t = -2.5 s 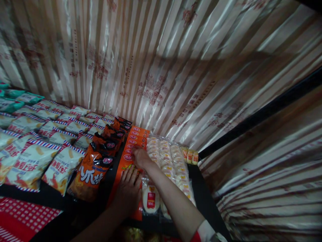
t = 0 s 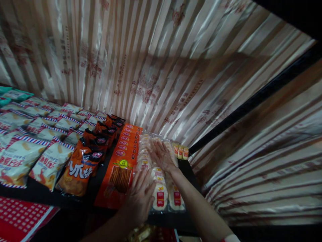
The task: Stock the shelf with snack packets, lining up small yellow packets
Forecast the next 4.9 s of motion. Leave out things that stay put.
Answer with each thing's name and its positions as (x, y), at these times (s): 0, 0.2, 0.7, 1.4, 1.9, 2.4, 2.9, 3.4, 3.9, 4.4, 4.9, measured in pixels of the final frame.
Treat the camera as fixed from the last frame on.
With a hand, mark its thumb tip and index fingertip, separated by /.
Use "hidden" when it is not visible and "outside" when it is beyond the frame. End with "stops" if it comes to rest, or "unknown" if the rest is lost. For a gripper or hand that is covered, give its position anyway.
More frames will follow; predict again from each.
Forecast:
row of clear rice cracker packets: (144, 167) (144, 167) (144, 165) (144, 165) (143, 165) (142, 165) (141, 164) (139, 163) stops
row of clear rice cracker packets: (158, 171) (158, 171) (157, 168) (157, 168) (156, 167) (154, 167) (153, 167) (151, 165) stops
left hand: (152, 196)/(158, 182) (161, 205)/(164, 186) (166, 206)/(165, 185) (166, 208)/(167, 187) (166, 207)/(166, 188) (164, 208)/(165, 189) (161, 208)/(163, 188) (158, 206)/(161, 187) (157, 206)/(160, 187) (158, 208)/(160, 187) (155, 207)/(161, 185)
right hand: (151, 152)/(153, 142) (148, 152)/(151, 142) (143, 151)/(146, 141) (142, 151)/(147, 141) (142, 151)/(147, 141) (142, 150)/(147, 141) (141, 150)/(146, 141) (139, 149)/(144, 140) stops

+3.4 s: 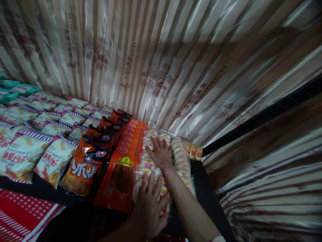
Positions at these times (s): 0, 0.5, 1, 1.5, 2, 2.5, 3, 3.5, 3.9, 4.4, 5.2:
left hand: (169, 215)/(172, 193) (168, 214)/(170, 192) (168, 217)/(171, 193) (164, 214)/(172, 190) (162, 212)/(171, 191) (160, 211)/(171, 192) (163, 215)/(171, 190) (164, 216)/(171, 194) (168, 219)/(169, 195) (168, 216)/(172, 194) (122, 166)/(123, 155)

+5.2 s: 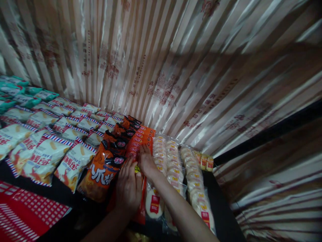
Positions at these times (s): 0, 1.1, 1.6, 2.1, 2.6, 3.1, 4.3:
left hand: (137, 174)/(137, 162) (135, 173)/(136, 161) (134, 173)/(135, 160) (133, 173)/(134, 160) (133, 173)/(134, 160) (133, 174)/(134, 162) (143, 171)/(143, 162)
right hand: (139, 156)/(137, 145) (152, 188)/(148, 171) (148, 194)/(144, 178) (143, 196)/(138, 179) (142, 196)/(137, 179) (146, 191)/(140, 175) unknown

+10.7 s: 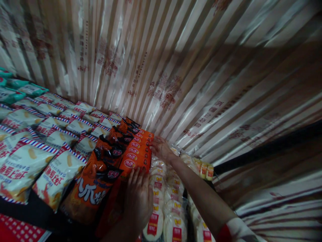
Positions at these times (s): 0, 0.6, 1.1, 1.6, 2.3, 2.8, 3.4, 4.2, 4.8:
left hand: (148, 183)/(151, 174) (150, 184)/(152, 174) (153, 199)/(154, 186) outside/(188, 234) (170, 241)/(172, 213) outside/(173, 212) outside/(183, 223) outside/(191, 236) outside

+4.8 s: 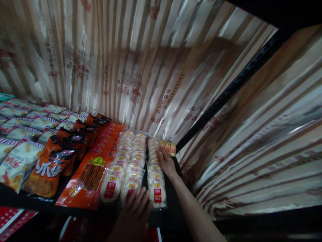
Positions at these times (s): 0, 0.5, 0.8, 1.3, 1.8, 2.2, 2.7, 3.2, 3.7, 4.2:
left hand: (146, 217)/(153, 201) (151, 217)/(154, 201) (150, 214)/(152, 198) (148, 213)/(151, 198) (149, 216)/(152, 199) (145, 222)/(151, 203) (140, 215)/(146, 197) (141, 211)/(145, 191) stops
right hand: (160, 152)/(159, 147) (156, 152)/(155, 147) (155, 150)/(155, 146) (157, 143)/(156, 140) (165, 152)/(164, 147) (164, 174)/(162, 164) (159, 171)/(159, 163) (159, 163)/(160, 157) (159, 155)/(159, 151) (158, 148)/(157, 145)

